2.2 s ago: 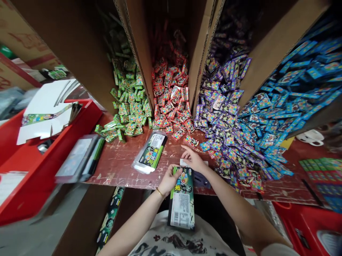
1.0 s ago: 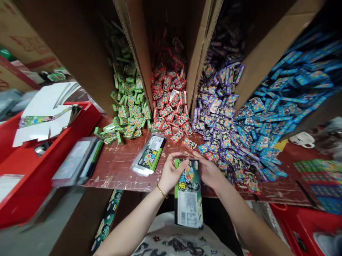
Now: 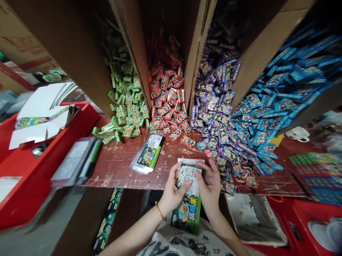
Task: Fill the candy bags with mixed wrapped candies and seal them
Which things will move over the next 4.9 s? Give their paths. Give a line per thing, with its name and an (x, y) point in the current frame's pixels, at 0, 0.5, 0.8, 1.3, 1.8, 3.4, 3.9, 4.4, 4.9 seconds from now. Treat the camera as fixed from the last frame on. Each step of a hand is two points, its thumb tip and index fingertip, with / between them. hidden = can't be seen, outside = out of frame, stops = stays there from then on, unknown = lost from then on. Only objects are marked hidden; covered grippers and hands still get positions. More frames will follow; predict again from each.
green and black candy bag: (188, 198) (186, 203) (186, 205) (187, 204) (189, 204) (333, 181) hidden hidden hidden
green and black candy bag: (150, 152) (150, 152) (150, 152) (150, 152) (150, 152) (150, 152) (150, 152) (151, 152) (156, 175)
left hand: (190, 180)/(181, 163) (184, 171)/(179, 170) (187, 175)/(184, 170) (186, 169)/(187, 172) (194, 172)/(191, 171) unknown
right hand: (199, 172)/(211, 159) (196, 173)/(205, 162) (195, 173)/(204, 158) (197, 169)/(197, 157) (198, 165)/(200, 167) (328, 169)/outside (263, 159)/(264, 153) (147, 139)/(151, 137) (162, 162)/(162, 165)

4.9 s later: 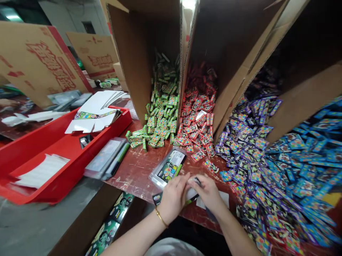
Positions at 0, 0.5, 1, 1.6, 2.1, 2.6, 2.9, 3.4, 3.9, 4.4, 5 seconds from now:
green and black candy bag: (179, 195) (210, 223) (208, 224) (212, 212) (212, 199) (207, 197) (213, 218) (192, 194) (128, 177) (175, 166) (199, 181)
green candy packet: hidden hidden hidden hidden hidden hidden hidden hidden (158, 140) (218, 173) (235, 181)
left hand: (189, 186)/(191, 175) (220, 208)/(207, 208) (214, 211)/(206, 207) (225, 188)/(220, 190) (218, 185)/(212, 180) (198, 176)/(187, 159) (207, 205)/(202, 199) (180, 194)/(181, 192) (122, 184)/(120, 181) (167, 166)/(165, 164) (192, 178)/(188, 174)
right hand: (189, 182)/(188, 186) (233, 198)/(233, 206) (226, 197)/(226, 202) (222, 201)/(225, 209) (223, 194)/(222, 183) (219, 219)/(216, 219) (230, 224)/(227, 226) (212, 190)/(207, 184) (151, 146)/(154, 134) (226, 169)/(214, 168) (239, 188)/(240, 175)

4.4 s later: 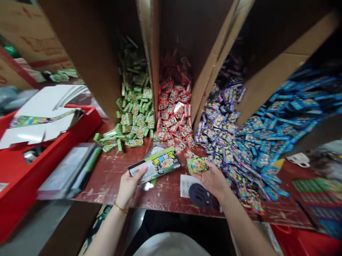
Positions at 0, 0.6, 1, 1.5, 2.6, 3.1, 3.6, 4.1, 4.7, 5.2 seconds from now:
green and black candy bag: (155, 165) (180, 176) (183, 181) (181, 181) (189, 190) (190, 198) (186, 194) (186, 197) (179, 204) (174, 190)
green candy packet: (197, 165) (212, 169) (216, 183) (218, 184) (219, 187) (220, 196) (218, 192) (210, 196) hidden hidden
left hand: (146, 168)/(143, 165) (172, 176)/(169, 172) (174, 177)/(171, 174) (174, 178)/(170, 174) (180, 185)/(176, 174) (187, 183)/(182, 185) (188, 185)/(181, 185) (189, 182)/(182, 184) (181, 181)/(175, 190) (172, 169)/(172, 174)
right hand: (204, 160)/(193, 161) (216, 175)/(216, 162) (220, 180)/(218, 173) (220, 178)/(218, 174) (215, 184)/(216, 177) (211, 187)/(215, 182) (209, 180)/(212, 179) (208, 179)/(207, 180) (196, 168)/(193, 165) (195, 157)/(192, 153)

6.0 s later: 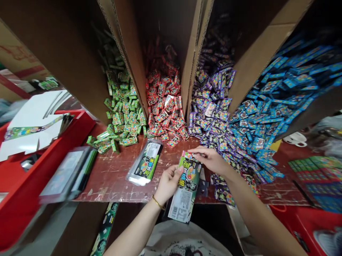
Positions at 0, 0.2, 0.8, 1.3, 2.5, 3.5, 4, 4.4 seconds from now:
green and black candy bag: (185, 188) (184, 186) (169, 185) (167, 187) (176, 195) (171, 193) (150, 186) (168, 178)
purple candy packet: hidden hidden (206, 140) (199, 140) (181, 157) hidden hidden hidden
left hand: (184, 168)/(187, 169) (183, 164)/(186, 166) (165, 163)/(167, 166) (163, 167)/(165, 170) (176, 173)/(179, 174) (166, 169)/(170, 170) (145, 171)/(146, 170) (164, 163)/(164, 164)
right hand: (194, 155)/(188, 152) (192, 156)/(188, 154) (205, 144)/(203, 142) (199, 143)/(195, 137) (188, 161)/(184, 155) (175, 155)/(176, 159) (150, 131)/(150, 132) (246, 119)/(249, 116)

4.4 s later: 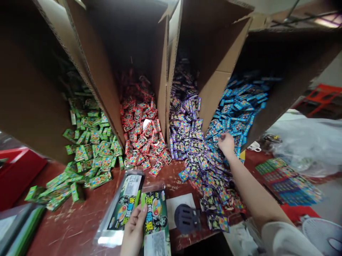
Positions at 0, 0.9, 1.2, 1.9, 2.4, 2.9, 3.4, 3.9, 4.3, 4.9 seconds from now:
green and black candy bag: (156, 226) (177, 249) outside outside outside outside outside outside (141, 215) (140, 218)
blue candy packet: (220, 138) (207, 170) (193, 184) (175, 209) (175, 228) hidden hidden hidden hidden hidden
white sticker sheet: (179, 210) (179, 210) (179, 210) (179, 210) (179, 210) (179, 210) (179, 210) (179, 210) (179, 210) (170, 184)
left hand: (149, 207)/(148, 205) (169, 216)/(168, 211) (174, 228)/(175, 225) (173, 236)/(176, 228) (169, 241)/(167, 223) (173, 239)/(170, 231) (178, 228)/(178, 234) (160, 220)/(156, 214) (145, 192)/(142, 186) (164, 186)/(160, 192)
right hand: (219, 137)/(220, 135) (215, 175)/(214, 169) (201, 182)/(201, 174) (182, 210)/(177, 205) (178, 230)/(173, 223) (189, 233)/(188, 228) (189, 230)/(186, 225) (193, 215)/(189, 204) (188, 232)/(183, 211) (190, 223)/(189, 204)

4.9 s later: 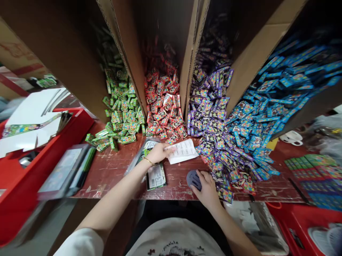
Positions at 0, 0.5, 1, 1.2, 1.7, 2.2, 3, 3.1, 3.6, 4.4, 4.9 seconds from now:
white sticker sheet: (182, 151) (183, 172) (187, 169) (186, 169) (185, 172) (180, 166) (186, 178) stops
dark gray slotted disc: (194, 181) (204, 185) hidden hidden hidden (194, 184) (188, 178) (190, 181) (189, 178) stops
purple candy packet: (226, 196) (226, 196) (226, 196) (226, 196) (226, 196) (226, 196) hidden hidden hidden (243, 215) (223, 150)
left hand: (176, 151)/(172, 155) (178, 161)/(177, 161) (175, 154)/(167, 163) (175, 155)/(166, 164) (174, 158)/(165, 166) (172, 158)/(170, 159) (181, 170)/(179, 168) (181, 169)/(177, 167) stops
right hand: (194, 185)/(196, 171) (189, 161)/(191, 160) (194, 152)/(195, 156) (197, 152)/(198, 158) (199, 157)/(201, 165) (194, 183)/(195, 173) (187, 184)/(188, 170) (194, 185)/(194, 174) (195, 219)/(192, 218) (236, 210)/(237, 215) (219, 154)/(218, 149)

